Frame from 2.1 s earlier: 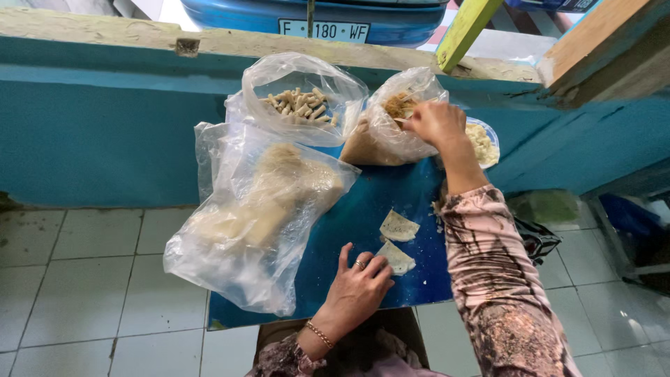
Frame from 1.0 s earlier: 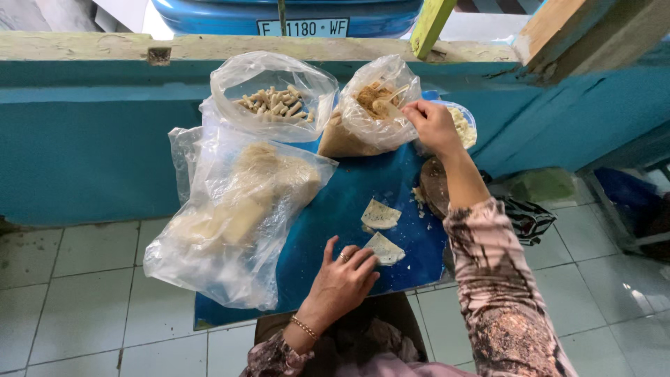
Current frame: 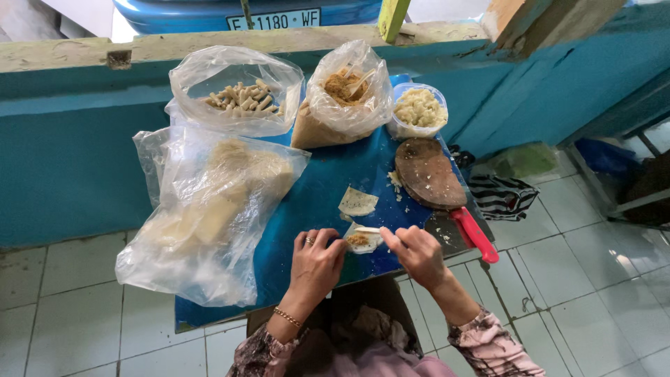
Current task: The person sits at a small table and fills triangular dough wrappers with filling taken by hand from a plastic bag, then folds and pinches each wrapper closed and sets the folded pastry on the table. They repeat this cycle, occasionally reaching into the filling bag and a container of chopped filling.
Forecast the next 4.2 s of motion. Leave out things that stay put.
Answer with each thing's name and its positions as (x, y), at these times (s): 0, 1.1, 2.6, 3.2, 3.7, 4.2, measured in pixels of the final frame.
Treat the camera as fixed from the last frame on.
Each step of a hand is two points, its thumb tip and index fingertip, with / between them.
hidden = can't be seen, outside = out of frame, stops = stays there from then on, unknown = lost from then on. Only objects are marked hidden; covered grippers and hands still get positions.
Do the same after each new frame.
triangular dough wrapper: (361, 240) (359, 239) (355, 247) (354, 241) (351, 252) (352, 251)
small pale plastic spoon: (367, 229) (359, 84) stops
left hand: (343, 249)/(343, 245) (345, 242)/(337, 242) (353, 271)/(349, 261) (349, 248)/(350, 247) (349, 268)/(349, 264) (347, 254)/(346, 254)
right hand: (395, 238)/(383, 226) (374, 240)/(381, 234) (361, 258)/(359, 253) (360, 261)/(359, 248) (359, 263)/(355, 257) (357, 265)/(355, 255)

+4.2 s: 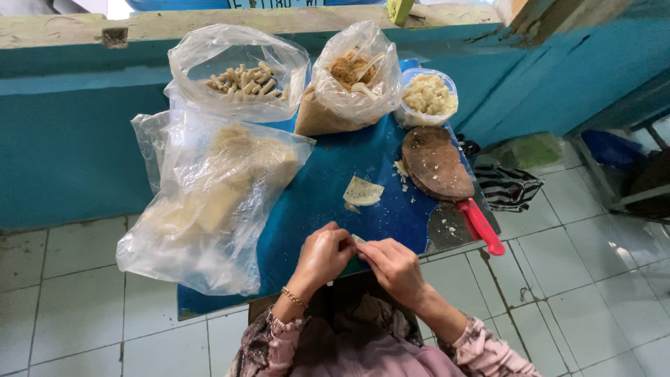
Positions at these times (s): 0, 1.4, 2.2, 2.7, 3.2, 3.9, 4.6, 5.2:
triangular dough wrapper: (357, 242) (358, 246) (356, 242) (356, 241) (347, 219) (332, 185) hidden hidden
triangular dough wrapper: (362, 192) (362, 192) (362, 192) (362, 192) (362, 192) (363, 192) (363, 192) (382, 189)
left hand: (352, 244)/(351, 245) (346, 254)/(351, 253) (351, 247)/(350, 249) (351, 242)/(350, 242) (343, 239)/(352, 233) (325, 219)/(329, 218) (348, 212)/(342, 200) (372, 183)/(369, 183)
right hand: (363, 256)/(360, 246) (436, 114)/(435, 101) (363, 258)/(362, 248) (361, 246)/(361, 240) (363, 240)/(357, 225) (340, 194)/(329, 181) (387, 64)/(388, 65) (410, 119)/(412, 109)

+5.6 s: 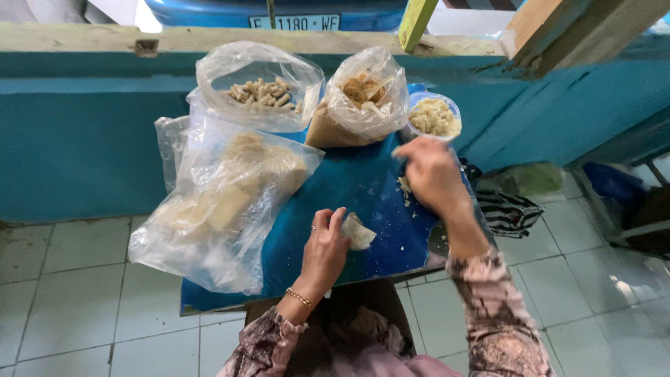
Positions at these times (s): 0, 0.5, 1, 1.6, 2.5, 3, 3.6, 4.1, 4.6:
triangular dough wrapper: (358, 232) (351, 233) (351, 233) (348, 231) (350, 234) (352, 235) (358, 235) (349, 232) (345, 228)
small pale plastic spoon: (376, 89) (376, 89) (376, 89) (376, 89) (384, 98) (378, 176) (364, 230) (400, 109) hidden
left hand: (344, 242)/(341, 214) (344, 255)/(346, 246) (342, 254)/(345, 246) (341, 253)/(341, 244) (346, 259)/(344, 249) (342, 262)/(343, 252) (343, 250)/(355, 236) (328, 244)/(330, 235) (325, 245)/(327, 235)
right hand: (415, 165)/(403, 156) (366, 227)/(355, 211) (412, 163)/(408, 152) (386, 96)/(384, 86) (393, 84)/(393, 90) (402, 174)/(397, 176) (387, 237)/(382, 230) (422, 107)/(423, 114) (370, 64)/(375, 56)

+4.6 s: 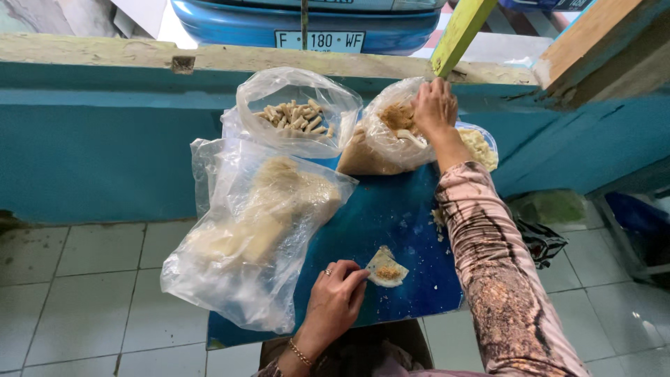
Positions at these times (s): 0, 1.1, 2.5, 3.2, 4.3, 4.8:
left hand: (363, 285)/(366, 276) (371, 278)/(361, 267) (381, 279)/(387, 272) (382, 279)/(378, 280) (381, 276)/(381, 277) (377, 270)/(382, 271)
right hand: (411, 94)/(418, 88) (405, 258)/(407, 250) (399, 278)/(397, 268) (398, 298)/(396, 288) (392, 287)/(394, 280) (399, 282)/(394, 271)

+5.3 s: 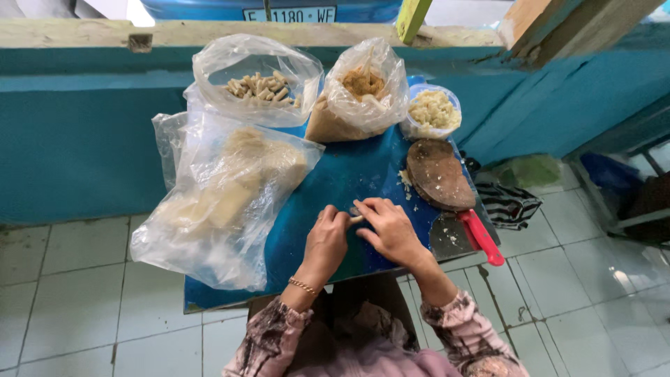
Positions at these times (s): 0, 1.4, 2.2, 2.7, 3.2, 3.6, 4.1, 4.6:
large clear plastic bag of dough wrappers: (224, 197) (250, 201) (261, 224) (264, 239) (264, 226) (255, 234) (252, 225) (243, 224)
thick stack of triangular dough wrappers: hidden hidden hidden hidden hidden (316, 374) (334, 176) (303, 186)
left hand: (347, 223)/(346, 223) (213, 226)/(219, 214) (247, 327)/(167, 292) (239, 336)/(214, 310) (228, 337)/(209, 313) (177, 320)/(167, 302) (327, 310)/(320, 265) (312, 299)/(303, 263)
right hand: (362, 230)/(354, 207) (277, 272)/(278, 243) (317, 269)/(326, 237) (311, 335)/(289, 320) (244, 274)/(240, 268) (334, 371)/(310, 346) (340, 193)/(343, 164) (314, 188)/(311, 163)

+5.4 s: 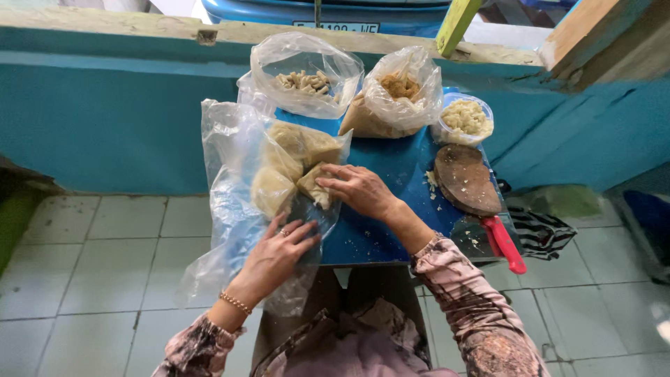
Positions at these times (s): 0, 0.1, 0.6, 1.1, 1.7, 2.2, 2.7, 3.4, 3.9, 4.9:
large clear plastic bag of dough wrappers: (267, 197) (264, 197) (265, 201) (265, 201) (265, 201) (265, 201) (263, 187) (253, 174) (258, 175) (262, 157)
thin bunch of dough wrappers: hidden hidden hidden (354, 210) (383, 236) (403, 228) (398, 223) hidden hidden (322, 231)
left hand: (295, 253)/(320, 234) (308, 254)/(326, 237) (336, 245)/(340, 215) (349, 219)/(350, 207) (369, 234)/(370, 235) (339, 258)/(331, 218) (290, 264)/(297, 225) (235, 231)/(236, 222) (258, 233)/(241, 230) (310, 230)/(294, 209)
right hand: (332, 195)/(316, 182) (333, 194)/(319, 182) (328, 164)/(328, 164) (367, 206)/(369, 199) (388, 241)/(396, 226) (407, 230)/(411, 230) (398, 222)/(402, 215) (269, 228)/(269, 217) (268, 231)/(268, 222) (324, 234)/(320, 207)

